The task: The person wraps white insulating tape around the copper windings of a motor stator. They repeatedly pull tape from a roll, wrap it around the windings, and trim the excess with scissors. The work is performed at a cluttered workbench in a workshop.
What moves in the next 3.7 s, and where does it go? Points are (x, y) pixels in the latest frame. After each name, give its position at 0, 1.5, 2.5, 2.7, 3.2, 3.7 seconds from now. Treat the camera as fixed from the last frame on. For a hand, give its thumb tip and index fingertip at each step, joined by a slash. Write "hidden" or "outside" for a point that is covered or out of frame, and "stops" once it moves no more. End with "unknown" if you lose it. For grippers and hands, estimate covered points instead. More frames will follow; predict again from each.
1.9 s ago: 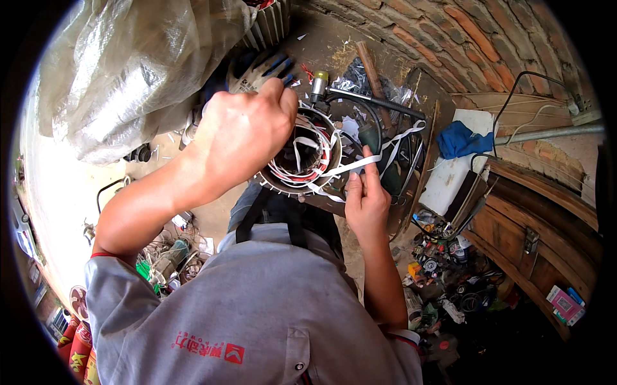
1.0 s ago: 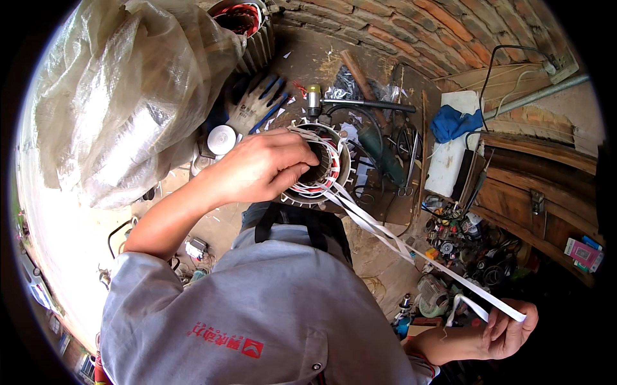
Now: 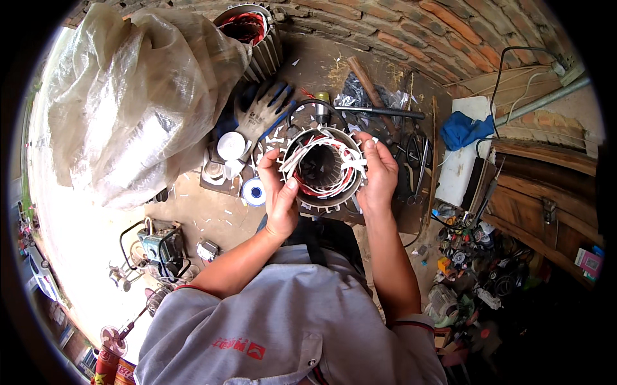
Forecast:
long white insulating tape strip: (355, 162) (479, 200) (467, 201) (406, 184) (384, 166) (377, 167)
left hand: (292, 182)/(278, 147) (330, 160)/(327, 155) (326, 165)/(319, 162) (328, 166)/(324, 158) (328, 168)/(317, 164) (334, 163)/(324, 164)

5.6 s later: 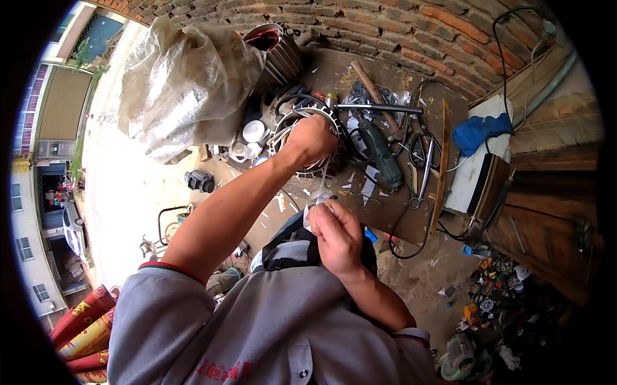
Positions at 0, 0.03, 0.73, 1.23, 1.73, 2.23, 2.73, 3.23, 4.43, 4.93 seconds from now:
long white insulating tape strip: (319, 195) (322, 193) (360, 201) (398, 210) (432, 208) (338, 213) (356, 132) (345, 141) (334, 172) (330, 175)
left hand: (328, 136)/(321, 134) (328, 134)/(320, 133) (330, 173)/(324, 185) (341, 261)/(345, 241) (331, 244)/(335, 240) (329, 225)/(327, 211) (294, 209)/(290, 190) (295, 207)/(292, 196) (283, 117)/(282, 116) (276, 116)/(274, 114)
right hand: (310, 209)/(314, 232) (313, 207)/(318, 231) (376, 231)/(369, 227) (451, 257)/(440, 224) (489, 241)/(471, 227) (347, 223)/(349, 218) (352, 138)/(358, 141) (349, 137)/(346, 133) (342, 189)/(344, 175) (340, 182)/(364, 161)

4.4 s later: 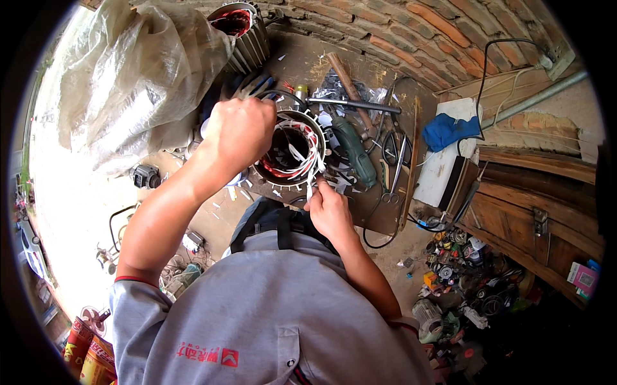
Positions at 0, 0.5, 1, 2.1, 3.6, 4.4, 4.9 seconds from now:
long white insulating tape strip: (312, 178) (306, 180) (307, 181) (354, 166) (425, 242) (409, 200) (400, 207)
left hand: (260, 122)/(257, 121) (250, 119)/(246, 116) (255, 113)/(250, 112) (276, 94)/(271, 91) (294, 163)/(294, 161) (295, 155)/(294, 154) (297, 155)/(301, 144)
right hand: (316, 192)/(315, 175) (311, 182)/(335, 160) (309, 186)/(315, 172) (348, 162)/(359, 141) (532, 330)/(530, 323) (504, 253)/(496, 253) (492, 243)/(486, 243)

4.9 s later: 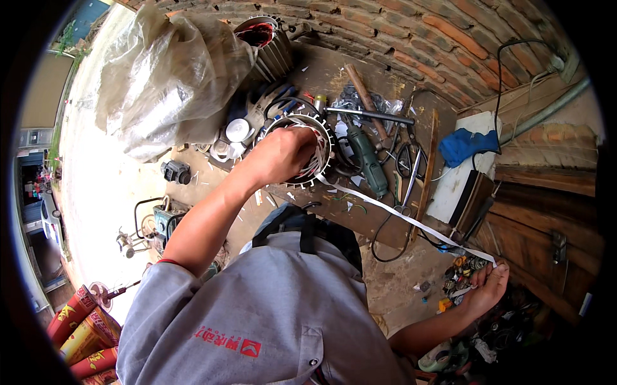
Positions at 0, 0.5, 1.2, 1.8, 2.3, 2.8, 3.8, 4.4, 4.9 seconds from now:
long white insulating tape strip: (410, 219) (405, 210) (401, 205) (388, 203) (352, 201) (332, 185) (295, 217) (308, 208) (296, 211)
left hand: (306, 158)/(311, 147) (310, 155)/(304, 154) (303, 158)/(301, 155) (312, 157)/(306, 154) (307, 155)/(298, 156) (318, 188)/(317, 174) (304, 182)/(316, 159) (299, 178)/(323, 154) (298, 179)/(322, 154)
right hand: (503, 265)/(496, 264) (499, 246)/(490, 247) (484, 227)/(474, 229) (453, 215)/(444, 218) (345, 200)/(355, 193) (333, 187)/(335, 182) (304, 230)/(300, 250) (304, 228)/(296, 248) (273, 235)/(271, 251)

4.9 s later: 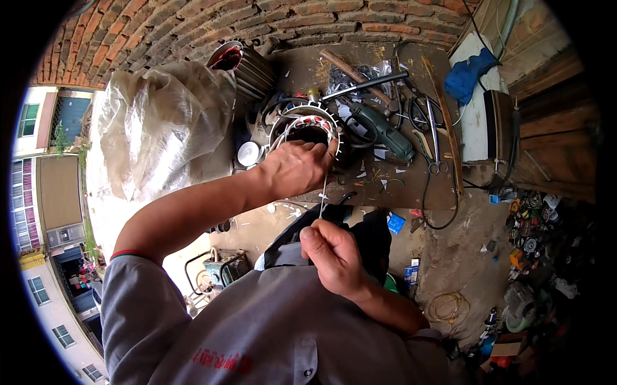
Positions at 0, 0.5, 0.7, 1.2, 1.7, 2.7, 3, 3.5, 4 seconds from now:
long white insulating tape strip: (323, 200) (335, 233) (343, 201) (398, 134) (343, 178) (334, 209) (337, 218) (352, 149) (352, 151)
left hand: (320, 174)/(333, 141) (332, 202)/(350, 206) (348, 219)/(352, 235) (269, 234)/(268, 233) (330, 246)/(329, 238) (328, 230)/(324, 215) (328, 230)/(324, 221) (313, 221)/(302, 199) (309, 225)/(305, 217)
right hand: (306, 233)/(312, 253) (323, 282)/(336, 280) (372, 213)/(348, 215) (496, 134)/(481, 133) (319, 246)/(320, 213) (339, 214)/(329, 188) (335, 228)/(334, 216) (350, 136)/(358, 145) (346, 139)/(358, 147)

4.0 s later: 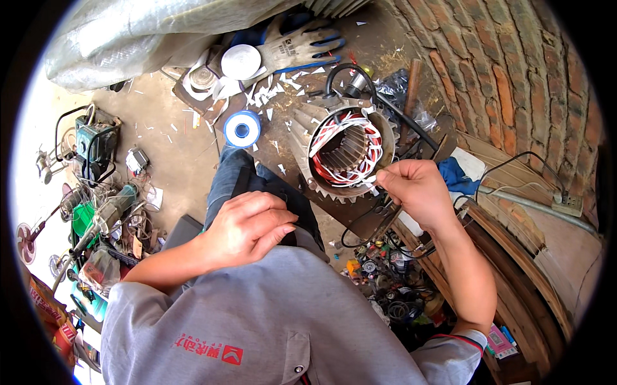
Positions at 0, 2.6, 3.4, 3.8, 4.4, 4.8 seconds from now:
finned motor stator with taped windings: (345, 149) (351, 148) (337, 139) (332, 138) (327, 132) (322, 127)
long white insulating tape strip: (373, 185) (403, 237) (341, 238) (350, 233) (367, 223) (328, 185)
left hand: (292, 230)/(292, 220) (340, 166)/(352, 155) (328, 151)/(330, 142) (320, 147)/(330, 139) (324, 141)/(323, 132) (318, 145)/(319, 135)
right hand: (379, 172)/(380, 185) (428, 282)/(421, 272) (384, 333)/(383, 328) (383, 300)/(379, 297) (390, 261)/(381, 264) (304, 186)/(330, 179)

